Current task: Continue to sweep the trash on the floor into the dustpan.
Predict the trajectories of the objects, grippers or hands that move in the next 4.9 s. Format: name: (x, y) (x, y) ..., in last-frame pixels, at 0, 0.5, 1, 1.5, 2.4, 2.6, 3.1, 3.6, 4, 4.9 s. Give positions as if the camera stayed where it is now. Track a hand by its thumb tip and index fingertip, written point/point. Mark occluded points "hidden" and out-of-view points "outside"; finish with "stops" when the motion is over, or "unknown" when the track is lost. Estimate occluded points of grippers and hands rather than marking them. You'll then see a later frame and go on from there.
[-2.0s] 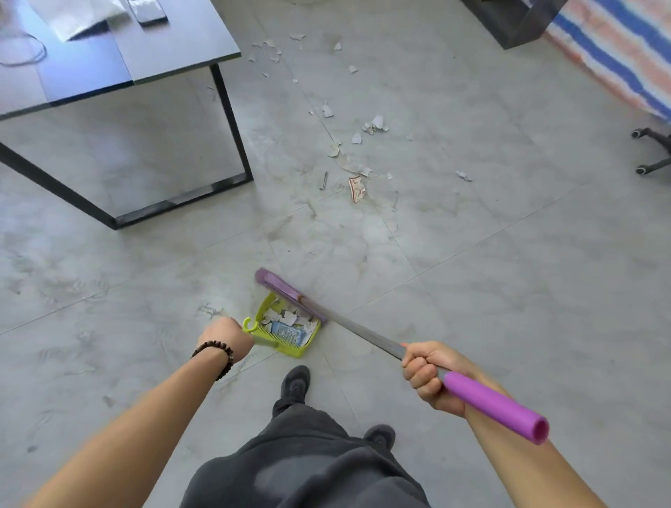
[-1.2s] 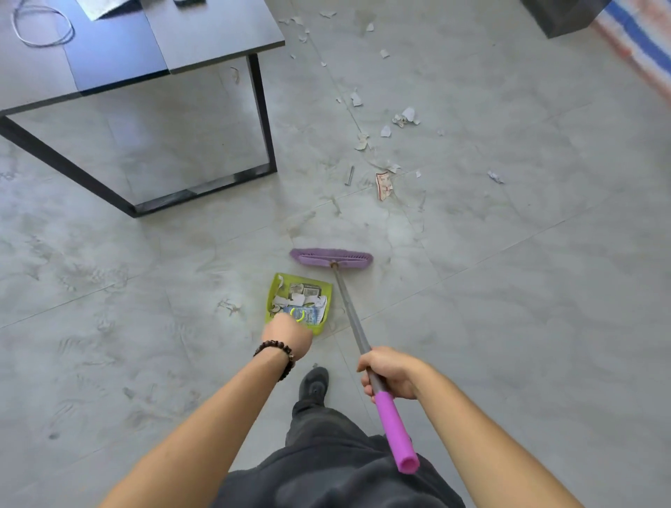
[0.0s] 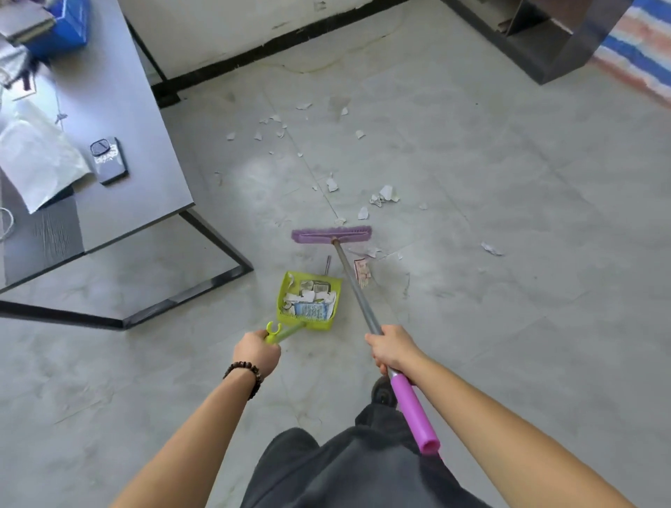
purple broom with metal handle: (362, 299) (332, 232) (358, 277) (401, 259) (405, 318) (424, 307) (423, 304) (379, 281) (428, 241) (482, 143)
green long-handled dustpan: (307, 304) (284, 263) (268, 261) (305, 264) (335, 291) (336, 287) (335, 288) (334, 270) (349, 231) (399, 171)
red and white printed card: (363, 271) (363, 271) (363, 271) (363, 271) (367, 319) (367, 317) (362, 324) (353, 303) (374, 272) (373, 242)
left hand: (269, 346)/(277, 345) (248, 299)/(256, 297) (225, 283)/(234, 283) (260, 274)/(272, 276) (297, 276)/(299, 280) (291, 281)/(294, 288) (287, 286)/(290, 291) (300, 270)/(306, 274) (310, 235)/(316, 240) (353, 178)/(359, 182)
right hand: (369, 341)/(370, 345) (347, 255)/(350, 256) (394, 312)/(392, 302) (415, 291)/(414, 284) (432, 339)/(431, 341) (449, 327)/(447, 332) (406, 328)/(400, 328) (384, 300)/(401, 298) (428, 263)/(443, 265) (463, 159)/(472, 149)

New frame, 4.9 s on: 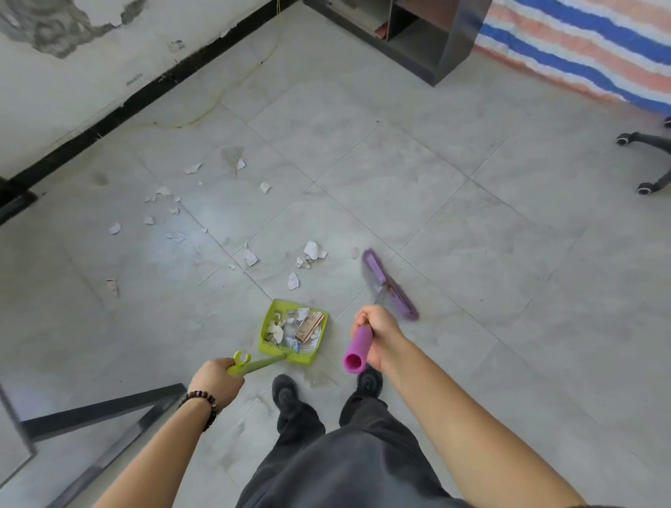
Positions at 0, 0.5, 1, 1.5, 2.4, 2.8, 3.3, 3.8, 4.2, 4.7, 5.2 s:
purple broom with metal handle: (375, 301) (307, 263) (271, 303) (284, 301) (210, 315) (201, 279) (201, 180) (207, 160) (233, 231) (253, 323) (276, 338)
green long-handled dustpan: (291, 333) (243, 323) (200, 326) (205, 330) (188, 342) (156, 332) (173, 280) (191, 258) (187, 283) (174, 370) (217, 460)
red and white printed card: (309, 326) (283, 320) (252, 319) (254, 328) (239, 330) (215, 322) (222, 292) (228, 277) (230, 294) (224, 342) (255, 412)
crumpled white paper scrap: (310, 250) (310, 250) (220, 280) (210, 313) hidden hidden hidden hidden hidden hidden hidden
left hand: (233, 379)/(243, 375) (187, 362)/(198, 361) (165, 372)/(172, 370) (168, 364)/(175, 364) (149, 369)/(162, 369) (123, 369)/(138, 366) (131, 341)/(144, 331) (144, 338)/(140, 350) (141, 344)/(137, 352) (145, 430)/(157, 429) outside
right hand: (359, 324)/(364, 318) (318, 285)/(328, 280) (281, 347)/(287, 318) (305, 319)/(301, 300) (232, 340)/(259, 317) (213, 320)/(227, 286) (219, 205)/(221, 188) (234, 171)/(227, 177) (266, 251)/(265, 258) (284, 331)/(290, 342) (304, 347)/(303, 354)

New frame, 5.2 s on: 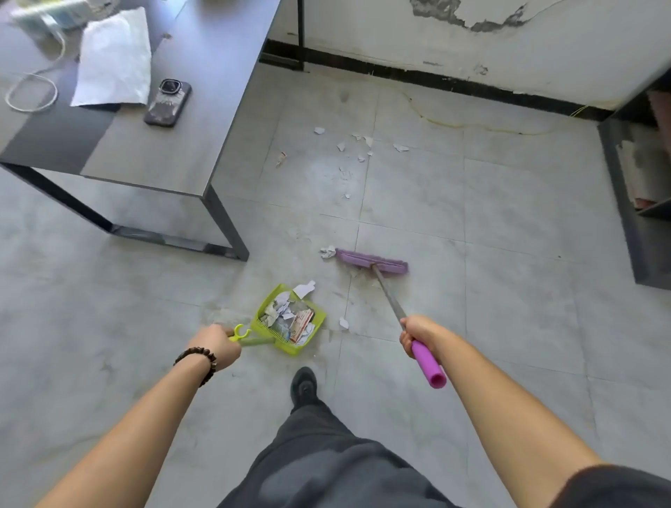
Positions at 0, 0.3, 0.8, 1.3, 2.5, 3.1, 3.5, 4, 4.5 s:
purple broom with metal handle: (393, 302) (425, 374) (394, 350) (391, 394) (430, 433) (447, 409) (421, 414) (414, 460) (393, 429)
green long-handled dustpan: (286, 320) (316, 366) (324, 389) (309, 409) (322, 411) (334, 408) (334, 403) (328, 413) (330, 410)
red and white printed card: (301, 324) (332, 370) (341, 392) (325, 414) (338, 416) (347, 421) (347, 415) hidden hidden
left hand: (230, 350)/(239, 350) (253, 399)/(260, 396) (260, 434)/(269, 422) (262, 435)/(266, 437) (262, 436)/(267, 442) (275, 425)/(284, 426) (274, 410)/(283, 412) (280, 407)/(283, 410) (280, 418)/(283, 421)
right hand: (402, 328)/(399, 332) (439, 411)/(440, 420) (411, 384)/(416, 363) (451, 471)/(448, 468) outside (455, 470)/(452, 463) (424, 486)/(420, 454) outside/(433, 465) (402, 493)/(391, 459)

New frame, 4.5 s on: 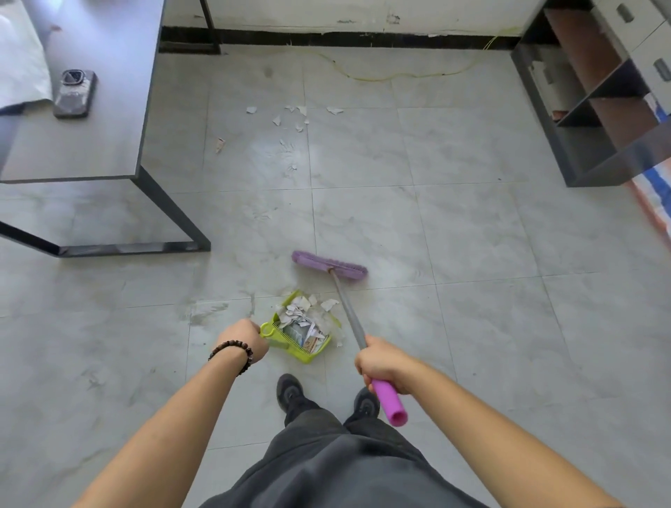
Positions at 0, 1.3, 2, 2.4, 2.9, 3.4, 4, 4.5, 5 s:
purple broom with metal handle: (353, 322) (355, 345) (333, 216) (341, 106) (294, 27) (241, 25) (301, 39) (291, 4) (325, 31)
green long-handled dustpan: (300, 328) (300, 338) (271, 219) (285, 120) (245, 55) (211, 42) (226, 39) (245, 33) (244, 37)
left hand: (255, 343)/(260, 347) (248, 352)/(255, 353) (231, 256)/(241, 252) (248, 148)/(252, 148) (224, 83)/(229, 85) (195, 56)/(200, 61) (196, 47)/(198, 51) (212, 43)/(217, 46) (217, 45)/(220, 48)
right hand: (368, 365)/(358, 347) (369, 377)/(377, 369) (353, 246)/(347, 225) (353, 126)/(349, 122) (305, 46)/(301, 42) (274, 25)/(271, 37) (345, 31)/(355, 41) (319, 14)/(319, 24) (358, 31)/(356, 43)

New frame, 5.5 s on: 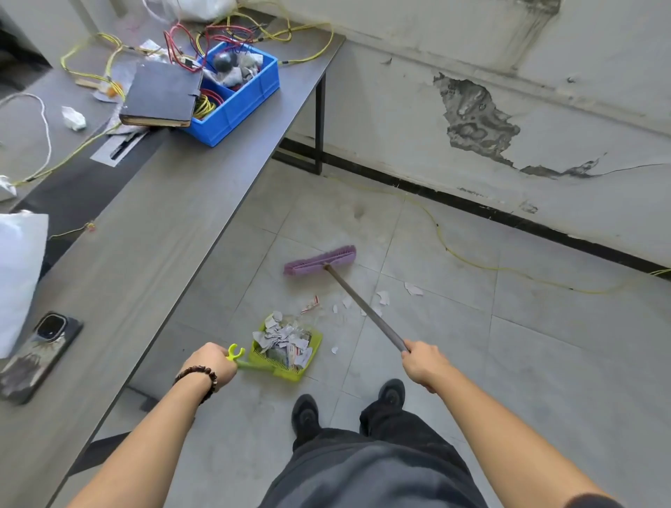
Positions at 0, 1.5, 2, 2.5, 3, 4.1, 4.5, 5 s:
purple broom with metal handle: (369, 311) (421, 376) (320, 463) (332, 411) (290, 464) (299, 501) (307, 467) outside
green long-handled dustpan: (283, 348) (321, 386) (268, 403) (272, 384) (265, 386) (255, 425) (243, 431) (226, 433)
left hand: (227, 367)/(233, 373) (236, 404)/(247, 396) (218, 389)/(215, 393) (224, 378)/(223, 382) (222, 377)/(221, 379) (207, 416)/(210, 422) (185, 433)/(187, 434) (186, 432)/(186, 437)
right hand: (409, 351)/(407, 354) (416, 426)/(422, 395) outside (328, 445)/(320, 448) (292, 507)/outside outside (310, 497)/outside outside

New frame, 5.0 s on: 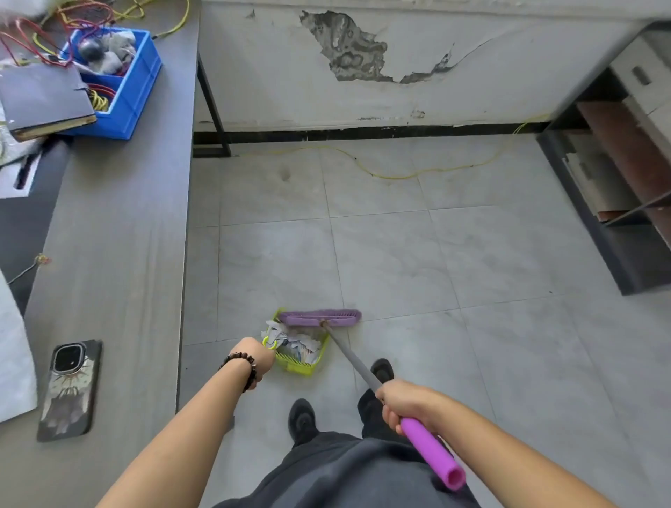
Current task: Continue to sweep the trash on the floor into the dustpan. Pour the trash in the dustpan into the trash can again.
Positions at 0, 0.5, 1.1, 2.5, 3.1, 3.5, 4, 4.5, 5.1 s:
purple broom with metal handle: (360, 367) (399, 390) outside outside outside outside outside hidden hidden
green long-handled dustpan: (295, 344) (297, 363) (435, 399) (458, 436) (450, 430) outside outside hidden hidden
left hand: (262, 360)/(264, 363) (261, 381)/(260, 388) (364, 449)/(369, 443) (465, 378)/(455, 381) (456, 368)/(446, 372) (478, 465)/(471, 467) outside outside unknown
right hand: (385, 405)/(381, 411) (420, 407)/(431, 426) outside outside outside outside outside unknown

